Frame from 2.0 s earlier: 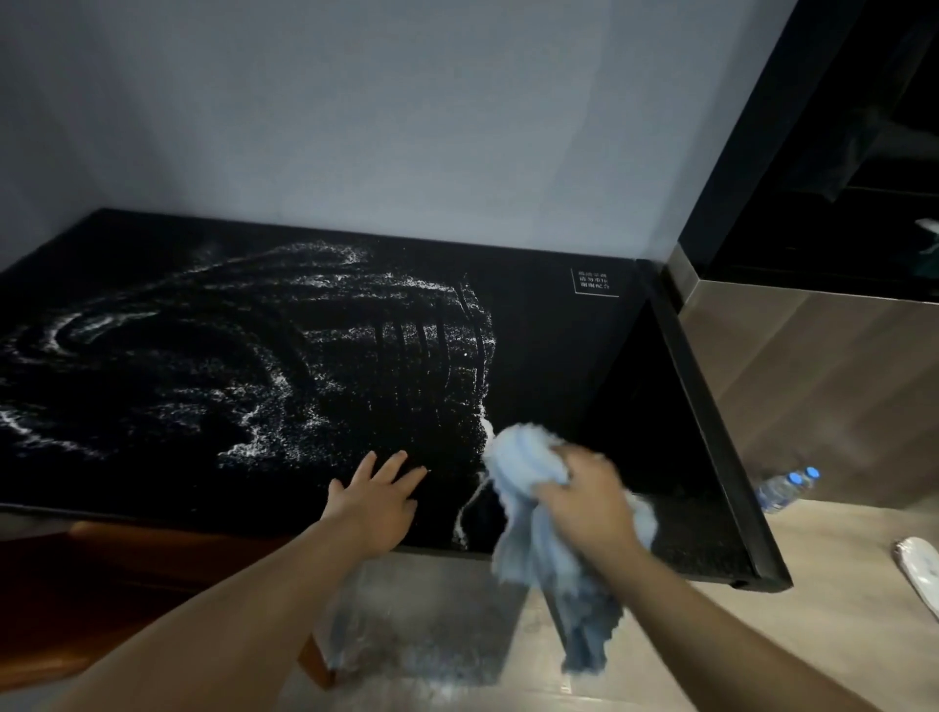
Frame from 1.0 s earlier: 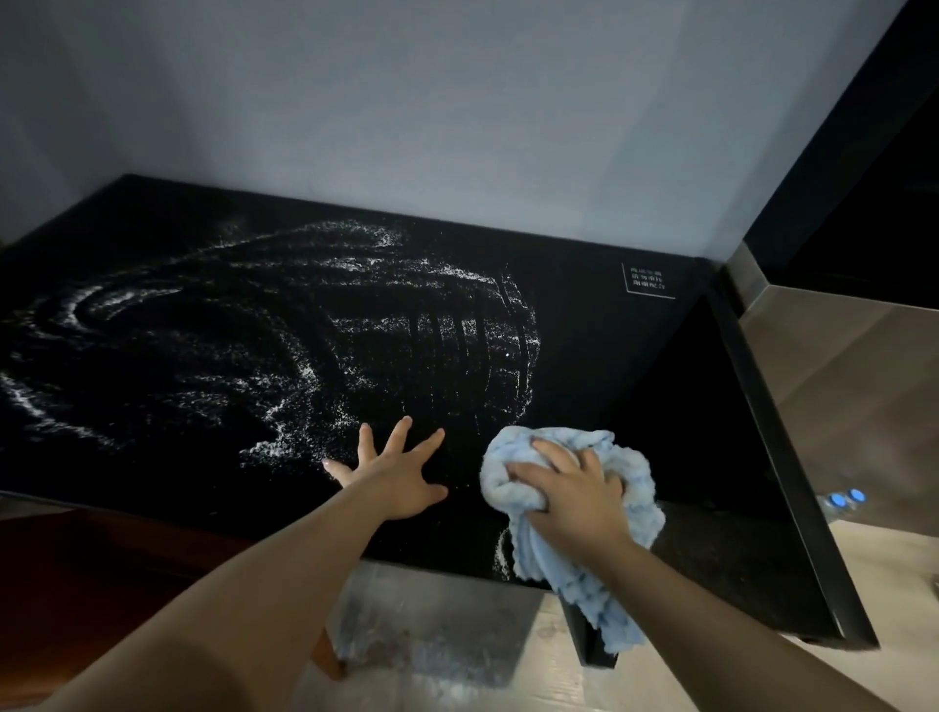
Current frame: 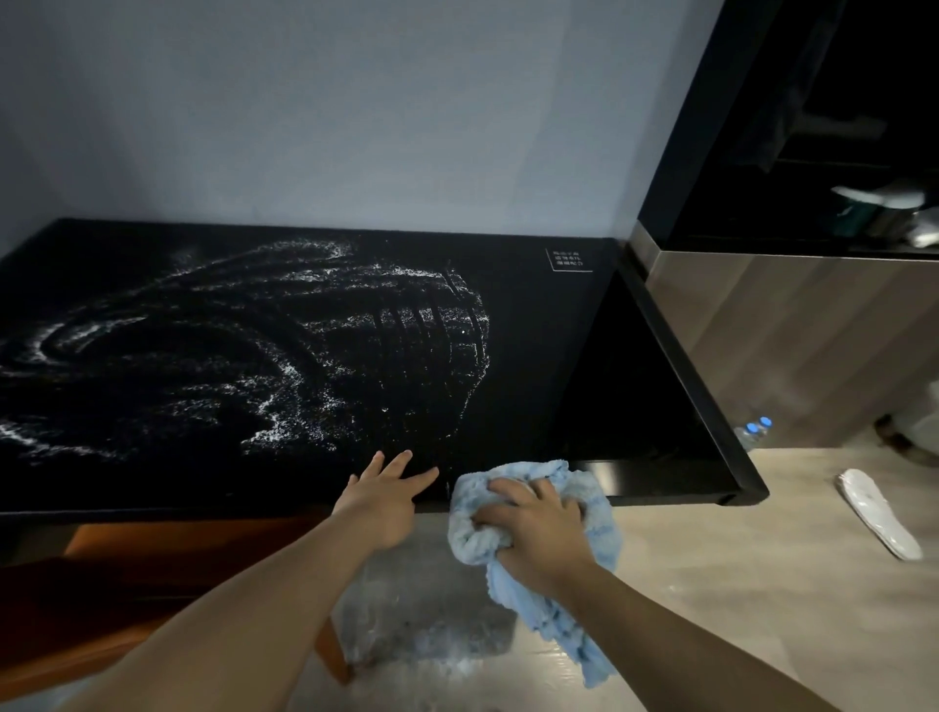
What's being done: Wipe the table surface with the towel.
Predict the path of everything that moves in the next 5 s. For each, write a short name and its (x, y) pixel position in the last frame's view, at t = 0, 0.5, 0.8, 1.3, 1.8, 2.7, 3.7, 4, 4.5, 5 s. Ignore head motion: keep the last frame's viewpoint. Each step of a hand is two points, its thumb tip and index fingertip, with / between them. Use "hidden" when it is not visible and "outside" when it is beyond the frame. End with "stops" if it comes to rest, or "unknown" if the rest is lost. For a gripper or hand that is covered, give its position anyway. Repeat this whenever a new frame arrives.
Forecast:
light blue towel: (537, 543) (553, 568) (509, 484) (511, 543) (537, 599) (536, 493) (597, 368) (534, 359) (573, 306) (530, 276)
left hand: (401, 498)/(435, 458) (385, 507)/(434, 464) (387, 495)/(419, 461) (364, 503)/(389, 456) (392, 484)/(399, 434) (436, 448)/(432, 419) (488, 353)/(479, 329) (455, 343)/(443, 322) (426, 315)/(407, 288) (386, 284)/(359, 271)
right hand: (497, 537)/(467, 512) (507, 546)/(486, 505) (466, 464)/(459, 428) (468, 527)/(453, 500) (525, 531)/(521, 512) (549, 439)/(575, 429) (559, 361)/(573, 326) (515, 354)/(509, 322) (528, 297)/(549, 278) (499, 272)/(508, 250)

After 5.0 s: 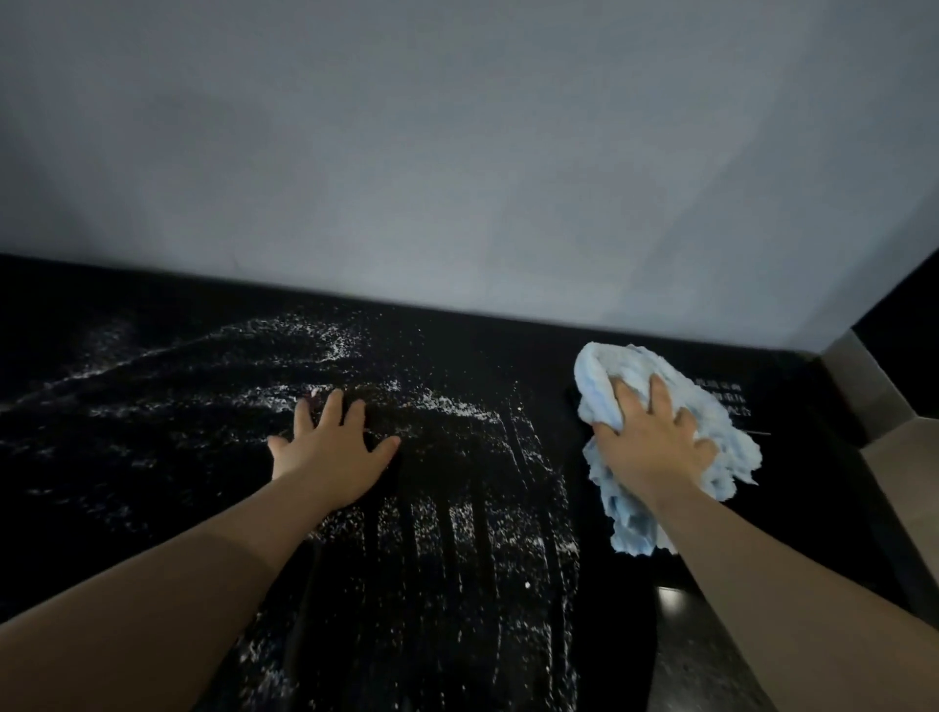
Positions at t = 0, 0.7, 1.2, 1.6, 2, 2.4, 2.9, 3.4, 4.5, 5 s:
light blue towel: (656, 437) (533, 418) (512, 380) (582, 358) (512, 409) (596, 379) (636, 426) (603, 469) (526, 517) (602, 561)
left hand: (400, 434)/(364, 390) (375, 508)/(371, 398) (373, 507)/(371, 397) (376, 507)/(374, 398) (375, 508)/(371, 398) (375, 506)/(373, 398) (380, 500)/(370, 409) (388, 514)/(391, 448) (386, 562)/(395, 491) (387, 627)/(404, 547)
right hand: (600, 419)/(619, 376) (508, 419)/(493, 372) (473, 374)/(463, 343) (537, 354)/(544, 310) (475, 412)/(448, 397) (543, 378)/(555, 339) (603, 422)/(603, 373) (575, 455)/(578, 386) (495, 529)/(457, 475) (556, 561)/(534, 496)

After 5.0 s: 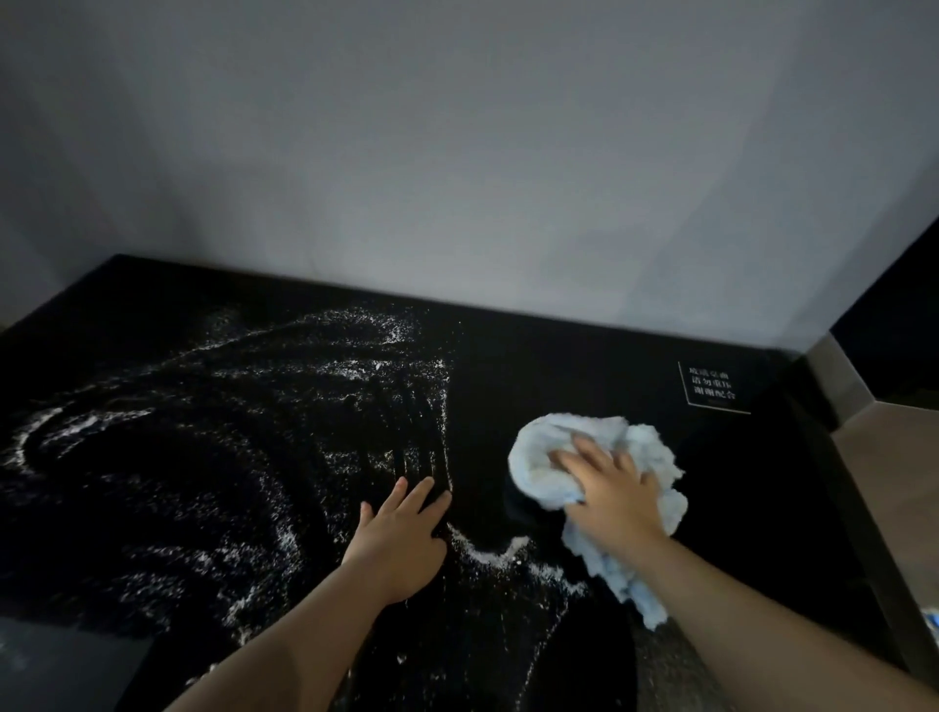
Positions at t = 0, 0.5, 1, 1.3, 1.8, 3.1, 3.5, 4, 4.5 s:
light blue towel: (602, 496) (635, 539) (652, 491) (578, 445) (610, 467) outside outside (617, 542) (516, 630)
left hand: (437, 531)/(448, 479) (436, 558)/(447, 501) (427, 524)/(432, 473) (422, 507)/(432, 463) (418, 520)/(430, 466) (381, 706)/(416, 626) (384, 668)/(412, 605) (400, 588)/(382, 507) (358, 590)/(370, 535)
right hand: (565, 496)/(549, 448) (592, 522)/(590, 469) (607, 464)/(631, 422) (533, 436)/(533, 394) (555, 456)/(565, 415) outside/(533, 652) outside/(637, 667) (577, 509)/(593, 458) (488, 600)/(457, 550)

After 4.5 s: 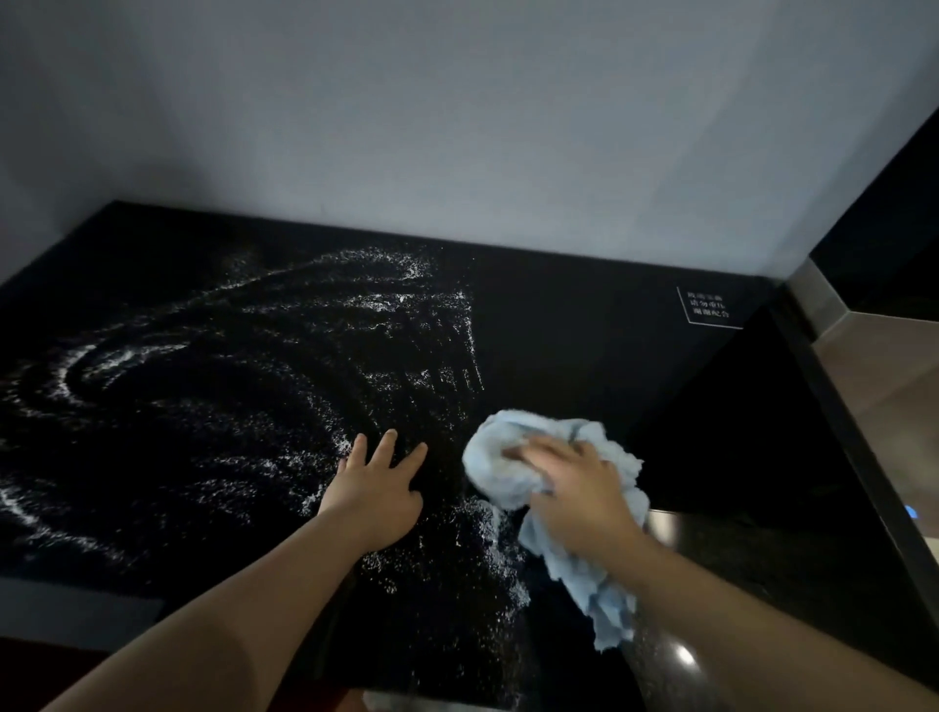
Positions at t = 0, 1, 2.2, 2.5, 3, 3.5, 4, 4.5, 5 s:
light blue towel: (560, 502) (514, 612) outside outside outside outside (601, 656) (571, 583) (589, 441)
left hand: (413, 485)/(415, 443) (387, 583)/(415, 523) (387, 615)/(424, 545) (385, 637)/(429, 565) (388, 638)/(434, 572) (389, 631)/(434, 570) (393, 636)/(424, 562) (334, 545)/(350, 484) (362, 421)/(363, 378)
right hand: (533, 481)/(501, 443) (474, 596)/(445, 558) (483, 708)/(444, 643) outside outside outside (544, 614)/(583, 553) (492, 563)/(538, 503) (531, 415)/(568, 383)

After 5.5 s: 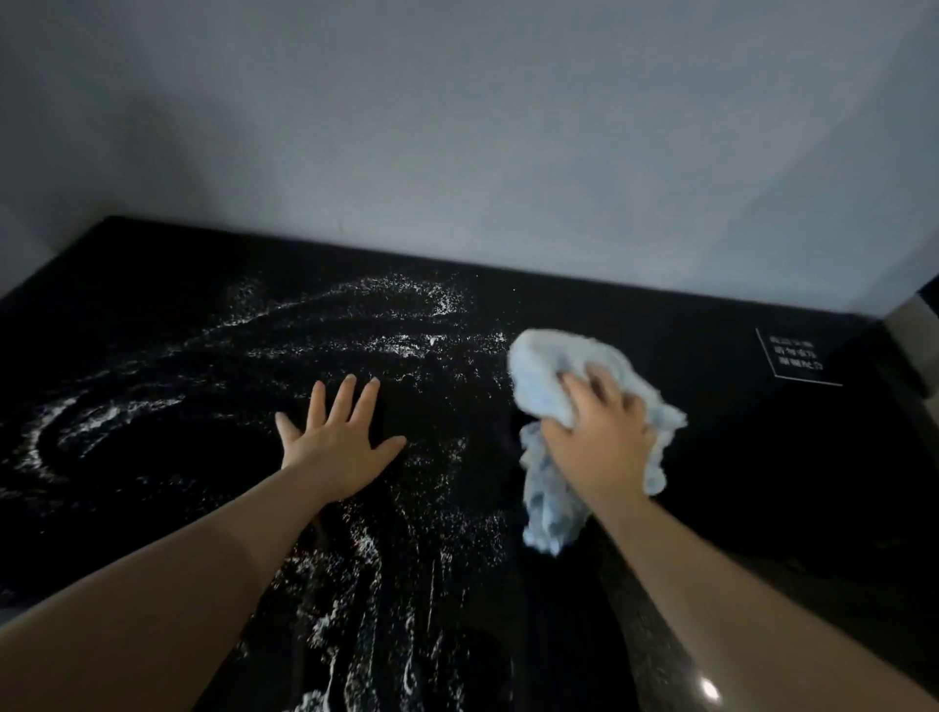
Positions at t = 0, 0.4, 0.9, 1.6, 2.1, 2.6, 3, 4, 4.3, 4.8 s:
light blue towel: (584, 429) (542, 411) (479, 408) (484, 327) (491, 293) (467, 278) (476, 350) (473, 423) (506, 384) (549, 412)
left hand: (403, 432)/(372, 374) (420, 434)/(387, 365) (399, 436)/(392, 360) (393, 418)/(383, 338) (392, 417)/(384, 338) (389, 413)/(385, 336) (390, 414)/(382, 337) (376, 418)/(377, 369) (372, 427)/(381, 383) (371, 462)/(392, 415)
right hand: (552, 415)/(560, 372) (538, 393)/(524, 367) (464, 402)/(448, 365) (451, 318)/(444, 299) (445, 285)/(443, 261) (434, 280)/(420, 240) (452, 334)/(418, 328) (441, 432)/(409, 399) (476, 395)/(450, 356) (499, 401)/(485, 363)

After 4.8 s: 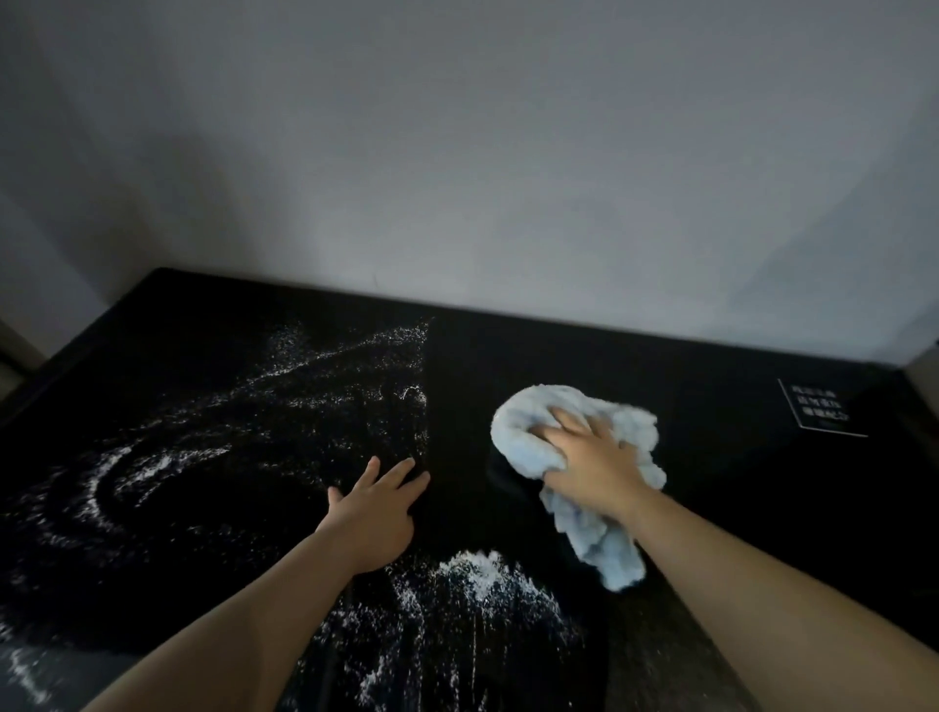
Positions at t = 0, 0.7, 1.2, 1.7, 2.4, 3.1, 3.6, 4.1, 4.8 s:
light blue towel: (582, 465) (587, 619) (623, 676) (627, 589) (538, 590) (465, 629) (466, 698) outside outside
left hand: (408, 513)/(427, 465) (402, 578)/(431, 524) (391, 622)/(423, 561) (362, 622)/(374, 572) (337, 643)/(342, 622) (319, 637)/(339, 583) (304, 697)/(338, 634) outside outside
right hand: (533, 454)/(517, 414) (529, 599)/(532, 530) (554, 644)/(585, 572) (565, 567)/(588, 498) (490, 581)/(467, 520) (425, 636)/(399, 622) outside/(385, 655) outside outside

